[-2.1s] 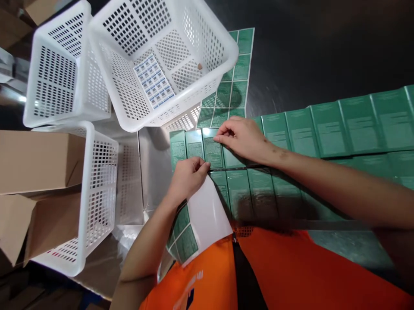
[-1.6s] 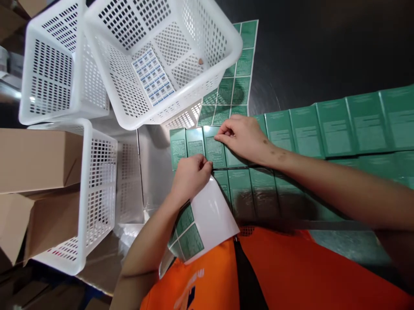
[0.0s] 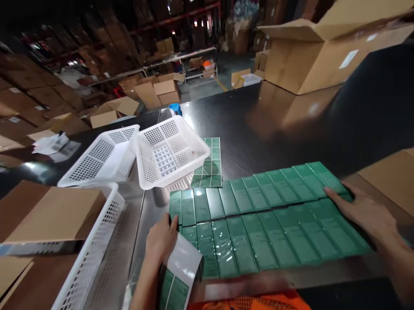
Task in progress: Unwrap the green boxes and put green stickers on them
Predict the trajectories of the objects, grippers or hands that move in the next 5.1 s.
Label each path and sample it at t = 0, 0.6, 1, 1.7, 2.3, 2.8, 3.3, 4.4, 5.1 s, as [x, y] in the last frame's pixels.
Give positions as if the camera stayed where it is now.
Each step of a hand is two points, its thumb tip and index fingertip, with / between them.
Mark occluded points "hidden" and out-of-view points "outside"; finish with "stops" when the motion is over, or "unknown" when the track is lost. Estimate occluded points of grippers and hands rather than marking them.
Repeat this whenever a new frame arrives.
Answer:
white backing sheet with green stickers: [179, 274] [153, 274] [134, 274] [148, 269] [126, 280] [132, 300] outside outside outside
double row of green boxes: [262, 220] [235, 220] [214, 220] stops
green sticker: [202, 208] [181, 211] [165, 212] stops
green sticker: hidden hidden hidden hidden hidden [155, 277] [182, 240] [176, 261] [176, 261]

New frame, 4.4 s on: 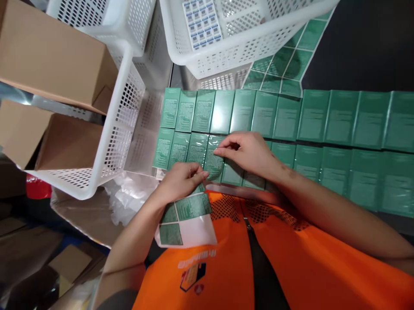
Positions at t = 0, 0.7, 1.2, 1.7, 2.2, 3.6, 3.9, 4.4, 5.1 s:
white backing sheet with green stickers: [186, 220] [192, 228] [186, 221] [188, 222] [191, 224] [190, 218] [190, 218] [188, 216] [200, 169]
left hand: [209, 172]/[199, 183] [210, 175]/[201, 185] [209, 174]/[197, 183] [209, 172]/[198, 183] [212, 175]/[201, 185] [207, 171]/[200, 181] [208, 170]/[201, 179] [208, 172]/[195, 180] [164, 129]/[166, 121]
right hand: [213, 150]/[217, 153] [217, 150]/[221, 153] [213, 150]/[217, 152] [214, 149]/[218, 151] [217, 149]/[219, 152] [215, 149]/[218, 151] [215, 149]/[218, 151] [217, 148]/[222, 127] [211, 160]/[211, 153]

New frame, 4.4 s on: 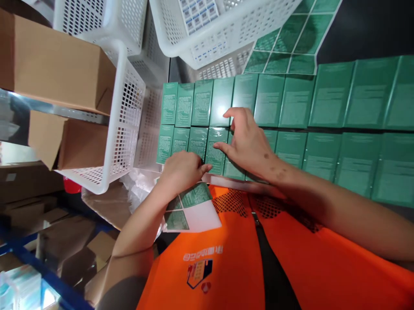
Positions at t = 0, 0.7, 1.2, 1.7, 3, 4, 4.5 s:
white backing sheet with green stickers: [191, 209] [194, 164] [185, 161] [195, 162] [200, 166] [213, 161] [204, 158]
green sticker: [215, 157] hidden hidden hidden [217, 147] stops
green sticker: hidden [191, 159] [212, 124] [236, 83] [222, 108] [226, 99] [226, 99]
left hand: [210, 166]/[197, 175] [153, 126]/[158, 118] [171, 132]/[168, 129] [182, 132]/[189, 131] [216, 117]/[207, 128] [176, 86]/[187, 99] [183, 106]/[185, 108]
right hand: [218, 141]/[221, 119] [205, 155]/[205, 147] [204, 147]/[201, 153] [261, 60]/[267, 60] [223, 89]/[229, 93] [211, 123]/[213, 114] [210, 122]/[207, 130]

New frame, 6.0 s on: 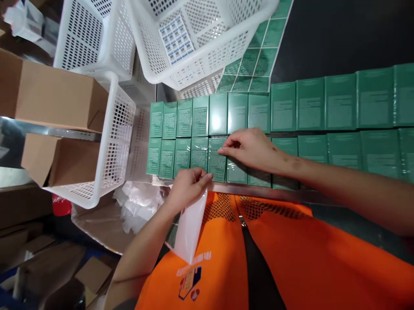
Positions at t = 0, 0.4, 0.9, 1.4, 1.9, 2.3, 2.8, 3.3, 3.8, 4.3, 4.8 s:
white backing sheet with green stickers: [189, 226] [190, 225] [185, 230] [180, 168] [188, 145] [183, 152] [188, 169] [189, 159] [180, 176] [193, 171] [194, 169]
green sticker: hidden hidden hidden hidden [208, 167] [208, 150] [213, 149] [214, 181] [225, 112] [219, 118] [219, 119]
green sticker: hidden hidden hidden hidden [186, 164] [183, 153] [188, 151] [184, 144] [189, 163] [205, 161] [206, 159]
green sticker: hidden hidden hidden hidden [163, 161] [158, 156] [163, 152] [169, 140] hidden hidden hidden
left hand: [212, 174]/[204, 185] [212, 173]/[205, 184] [208, 174]/[200, 186] [116, 121]/[137, 137] [166, 151]/[155, 136] [157, 147]/[160, 154] [166, 149]/[156, 135] [166, 128]/[161, 129] [210, 119]/[211, 127] [215, 124]/[206, 136] [215, 126]/[208, 135]
right hand: [218, 150]/[224, 153] [218, 149]/[224, 153] [216, 149]/[222, 133] [196, 189]/[204, 147] [214, 150]/[224, 113] [211, 152]/[211, 130] [218, 138]/[219, 140] [244, 187]/[238, 190] [229, 92]/[231, 95] [220, 101]/[223, 103] [219, 102]/[225, 106]

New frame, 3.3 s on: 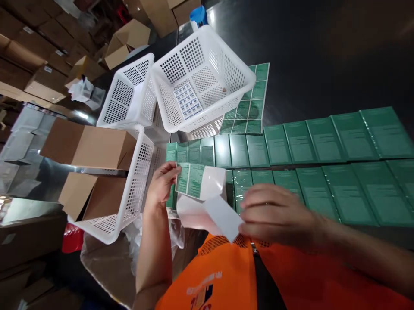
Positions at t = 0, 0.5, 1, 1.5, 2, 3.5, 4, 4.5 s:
white backing sheet with green stickers: [201, 194] [191, 218] [203, 218] [204, 219] [201, 217] [182, 236] [197, 247] [192, 246]
green sticker: [223, 217] [227, 152] stops
green sticker: [195, 180] [200, 202] [214, 203] [215, 202] [209, 199] [257, 232] [273, 200] [253, 200]
green sticker: [183, 177] hidden hidden hidden hidden hidden [192, 193] [191, 193]
left hand: [181, 168]/[177, 168] [216, 159]/[217, 164] [220, 160]/[214, 170] [221, 162]/[215, 170] [221, 164]/[212, 173] [171, 167]/[188, 182] [192, 172]/[197, 182] [192, 170]/[199, 180]
right hand: [247, 222]/[243, 226] [229, 140]/[231, 140] [223, 142]/[226, 143] [222, 142]/[227, 145] [223, 145]/[224, 134] [273, 217]/[266, 225] [250, 169]/[250, 169] [248, 175]/[253, 177]

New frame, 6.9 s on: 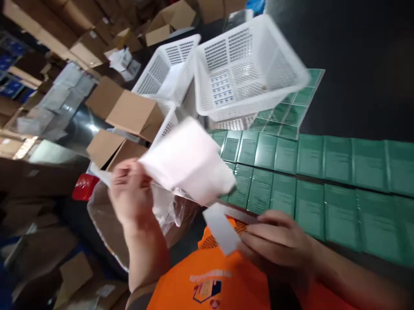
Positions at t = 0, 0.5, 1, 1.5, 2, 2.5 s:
white backing sheet with green stickers: [188, 164] [162, 195] [136, 227] stops
green sticker: hidden hidden [289, 171] [275, 144] [268, 153] [268, 153]

